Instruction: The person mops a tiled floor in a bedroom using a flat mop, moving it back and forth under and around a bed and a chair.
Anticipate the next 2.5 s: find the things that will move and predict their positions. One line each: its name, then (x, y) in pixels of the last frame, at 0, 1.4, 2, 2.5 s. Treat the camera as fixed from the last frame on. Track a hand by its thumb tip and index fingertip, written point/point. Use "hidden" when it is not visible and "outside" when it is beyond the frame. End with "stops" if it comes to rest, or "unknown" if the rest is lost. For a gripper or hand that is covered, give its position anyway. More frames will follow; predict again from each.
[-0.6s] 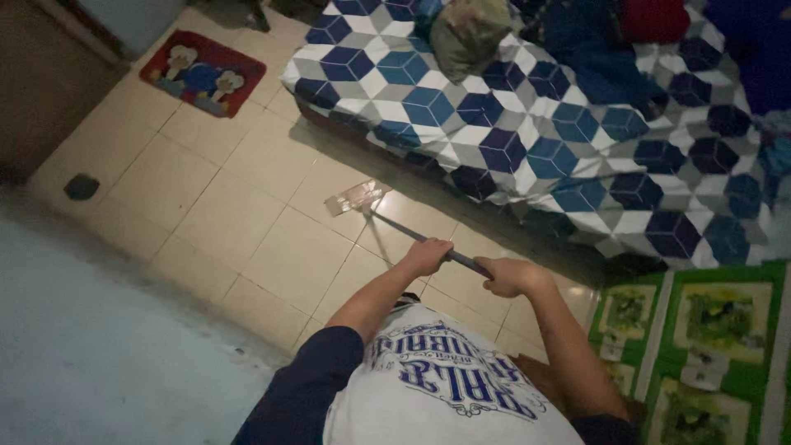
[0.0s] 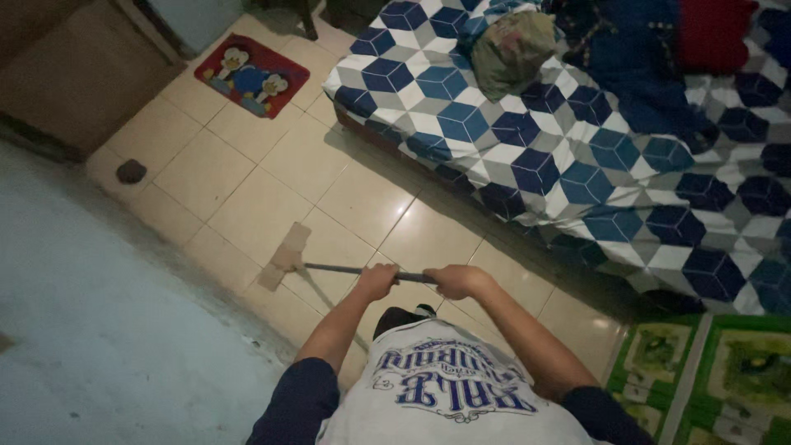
flat mop with dark handle: (334, 268) (300, 263) (411, 234) (381, 230)
left hand: (395, 282)/(393, 276) (353, 278)/(357, 273) (454, 272)/(455, 266) (417, 268)/(416, 263)
right hand: (440, 291)/(426, 277) (393, 295)/(384, 277) (491, 301)/(490, 286) (450, 298)/(445, 278)

